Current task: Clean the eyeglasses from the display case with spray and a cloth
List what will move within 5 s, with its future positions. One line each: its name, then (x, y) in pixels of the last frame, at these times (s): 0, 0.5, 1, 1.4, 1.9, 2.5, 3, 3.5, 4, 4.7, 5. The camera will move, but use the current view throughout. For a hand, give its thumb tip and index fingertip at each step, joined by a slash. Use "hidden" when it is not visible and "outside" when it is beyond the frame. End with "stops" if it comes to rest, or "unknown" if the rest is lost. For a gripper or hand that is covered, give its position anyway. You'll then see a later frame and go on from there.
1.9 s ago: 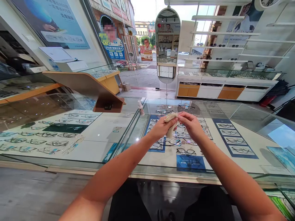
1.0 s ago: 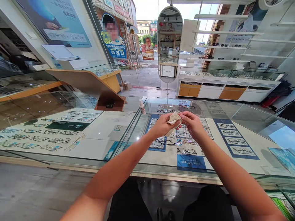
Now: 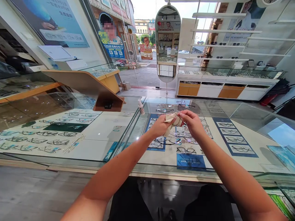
beige cleaning cloth: (170, 121) (173, 120) (174, 121) (172, 119) (172, 123) (153, 114) (147, 119) (140, 126) (140, 126) hidden hidden
thin metal-frame eyeglasses: (178, 120) (180, 119) (180, 120) (179, 118) (178, 117) (184, 110) (183, 110) (176, 114) (176, 114) (186, 66) (188, 70)
left hand: (180, 118)/(178, 122) (182, 124)/(180, 123) (184, 127)/(183, 123) (183, 121)/(180, 120) (176, 113)/(177, 120) (155, 110)/(153, 112) (151, 116)/(151, 112) (176, 118)/(173, 105) (177, 119)/(173, 107) (180, 70)/(166, 53) (183, 73)/(168, 61)
right hand: (180, 114)/(180, 117) (181, 114)/(180, 116) (180, 114)/(180, 116) (179, 115)/(178, 118) (179, 115)/(181, 117) (185, 111)/(188, 113) (185, 112)/(185, 113) (180, 117)/(180, 119) (180, 117)/(180, 121) (195, 82)/(208, 55) (200, 77)/(205, 65)

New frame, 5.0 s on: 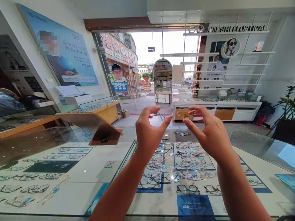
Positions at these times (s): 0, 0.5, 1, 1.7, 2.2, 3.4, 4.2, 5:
left hand: (172, 116)/(161, 109) (172, 119)/(165, 109) (173, 119)/(165, 110) (172, 119)/(164, 110) (171, 119)/(163, 109) (171, 118)/(164, 108) (172, 119)/(164, 109) (174, 119)/(167, 110)
right hand: (184, 120)/(187, 110) (190, 119)/(191, 108) (189, 119)/(191, 109) (190, 119)/(192, 110) (190, 120)/(192, 110) (191, 120)/(193, 112) (190, 120)/(192, 111) (190, 119)/(191, 109)

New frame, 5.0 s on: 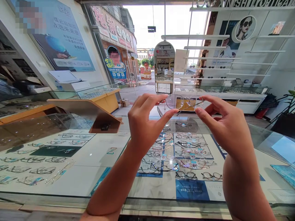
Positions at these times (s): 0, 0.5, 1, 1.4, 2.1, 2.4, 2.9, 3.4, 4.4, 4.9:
thin metal-frame eyeglasses: (184, 103) (182, 97) (177, 97) (174, 96) (174, 97) (175, 99) (179, 105) (180, 106) (175, 104) (186, 113)
left hand: (178, 110)/(170, 99) (172, 106)/(166, 91) (172, 105)/(161, 91) (170, 104)/(156, 89) (171, 106)/(153, 90) (172, 105)/(157, 90) (179, 110)/(172, 96) (181, 112)/(175, 97) (181, 108)/(180, 110) (184, 115)/(183, 117)
right hand: (196, 110)/(198, 99) (195, 106)/(198, 94) (190, 107)/(193, 92) (186, 108)/(190, 93) (196, 100)/(193, 97) (197, 100)/(192, 96) (189, 106)/(186, 105) (187, 109)/(186, 111) (181, 110)/(177, 112) (214, 128)/(214, 128)

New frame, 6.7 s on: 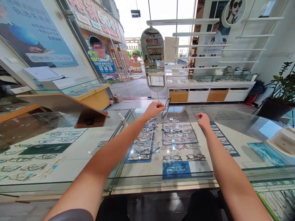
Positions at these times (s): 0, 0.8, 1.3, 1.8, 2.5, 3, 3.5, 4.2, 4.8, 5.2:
black-frame eyeglasses: (166, 108) (153, 119) (152, 120) (152, 119) (157, 121) (156, 121) (157, 122) (158, 121) (156, 121) (149, 118)
left hand: (167, 108)/(165, 110) (152, 121)/(152, 123) (152, 120)/(152, 121) (152, 120)/(152, 121) (157, 125)/(157, 125) (157, 126)/(157, 126) (158, 126)/(157, 126) (157, 125)/(155, 125) (154, 122)/(154, 124) (148, 117)/(148, 119)
right hand: (199, 121)/(196, 117) (157, 126)/(159, 124) (164, 119)/(165, 120) (168, 117)/(171, 114) (158, 127)/(163, 120) (158, 126)/(164, 121) (158, 128)/(163, 122) (159, 130)/(163, 123) (160, 126)/(158, 124) (161, 125)/(162, 126)

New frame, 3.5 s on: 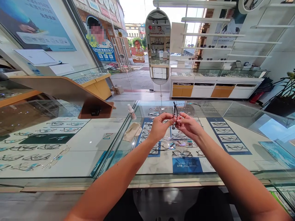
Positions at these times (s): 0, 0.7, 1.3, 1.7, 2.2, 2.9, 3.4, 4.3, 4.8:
black-frame eyeglasses: (175, 115) (176, 114) (173, 114) (164, 110) (171, 115) (178, 113) (174, 115) stops
left hand: (178, 120)/(174, 120) (176, 119)/(173, 119) (173, 115)/(171, 117) (166, 109)/(164, 111) (173, 115)/(170, 116) (171, 113)/(172, 114) (172, 116)/(171, 116) (170, 117)/(170, 117) (169, 116)/(170, 116)
right hand: (177, 122)/(181, 115) (179, 125)/(181, 117) (176, 120)/(174, 118) (177, 119)/(178, 120) (171, 122)/(172, 117) (174, 121)/(172, 116) (170, 125)/(169, 120) stops

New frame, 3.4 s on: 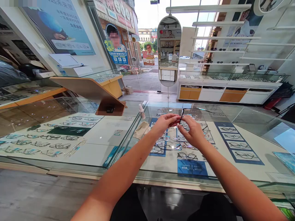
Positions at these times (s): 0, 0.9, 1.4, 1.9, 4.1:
black-frame eyeglasses: (182, 117) (181, 117) (182, 116) (189, 114) (194, 112)
left hand: (180, 117)/(179, 117) (177, 118)/(177, 118) (177, 117)/(178, 117) (148, 109)/(142, 106) unknown
right hand: (178, 126)/(177, 121) (178, 127)/(176, 121) (178, 126)/(177, 122) (187, 118)/(182, 120) (190, 114)/(184, 116)

